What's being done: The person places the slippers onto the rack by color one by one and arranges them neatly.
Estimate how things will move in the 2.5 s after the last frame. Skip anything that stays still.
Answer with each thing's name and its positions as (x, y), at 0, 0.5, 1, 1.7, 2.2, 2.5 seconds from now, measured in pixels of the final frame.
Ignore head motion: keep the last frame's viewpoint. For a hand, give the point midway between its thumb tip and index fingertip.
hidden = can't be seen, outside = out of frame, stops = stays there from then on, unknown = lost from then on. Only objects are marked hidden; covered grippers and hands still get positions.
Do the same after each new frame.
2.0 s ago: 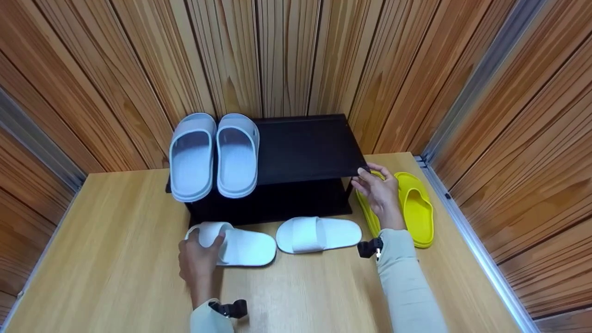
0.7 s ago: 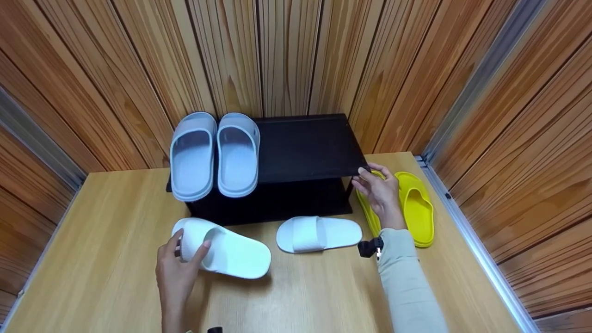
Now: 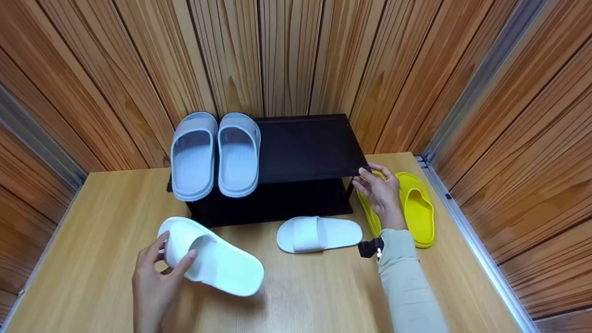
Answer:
white slipper: (211, 256) (214, 254) (223, 244) (233, 221) (245, 200) (252, 186)
left hand: (185, 242) (186, 239) (198, 226) (215, 204) (229, 184) (236, 168)

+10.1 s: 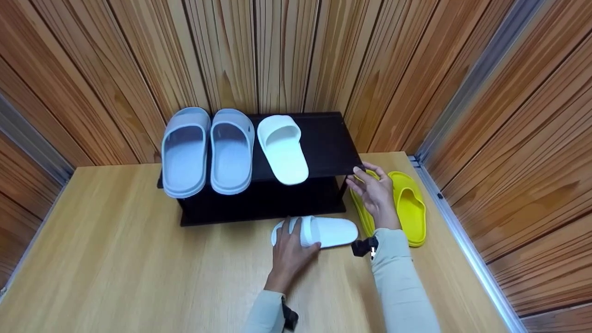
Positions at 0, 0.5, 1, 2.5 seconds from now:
left hand: (314, 231) (308, 232) (299, 231) (295, 234)

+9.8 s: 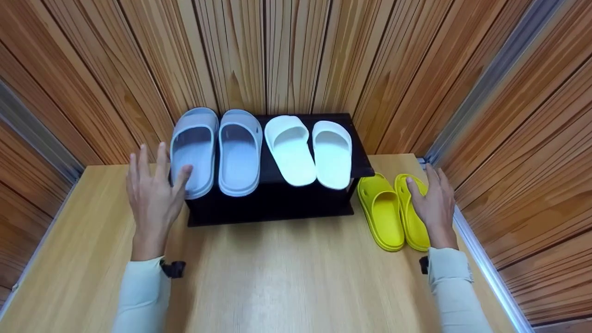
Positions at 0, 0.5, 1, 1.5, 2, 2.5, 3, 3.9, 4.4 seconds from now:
left hand: (183, 155) (169, 163) (171, 170) stops
right hand: (423, 171) (428, 186) (421, 201) (421, 216) (421, 233) (423, 237) (430, 239) (440, 231) (436, 230)

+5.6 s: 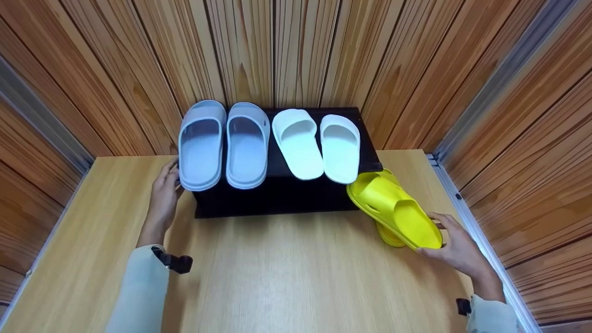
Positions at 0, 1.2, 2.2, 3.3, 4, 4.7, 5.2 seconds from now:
yellow slipper: (395, 211) (365, 204) (350, 201) (340, 191) stops
right hand: (425, 232) (393, 224) (371, 220) (349, 208) (351, 197) (350, 197) (356, 198)

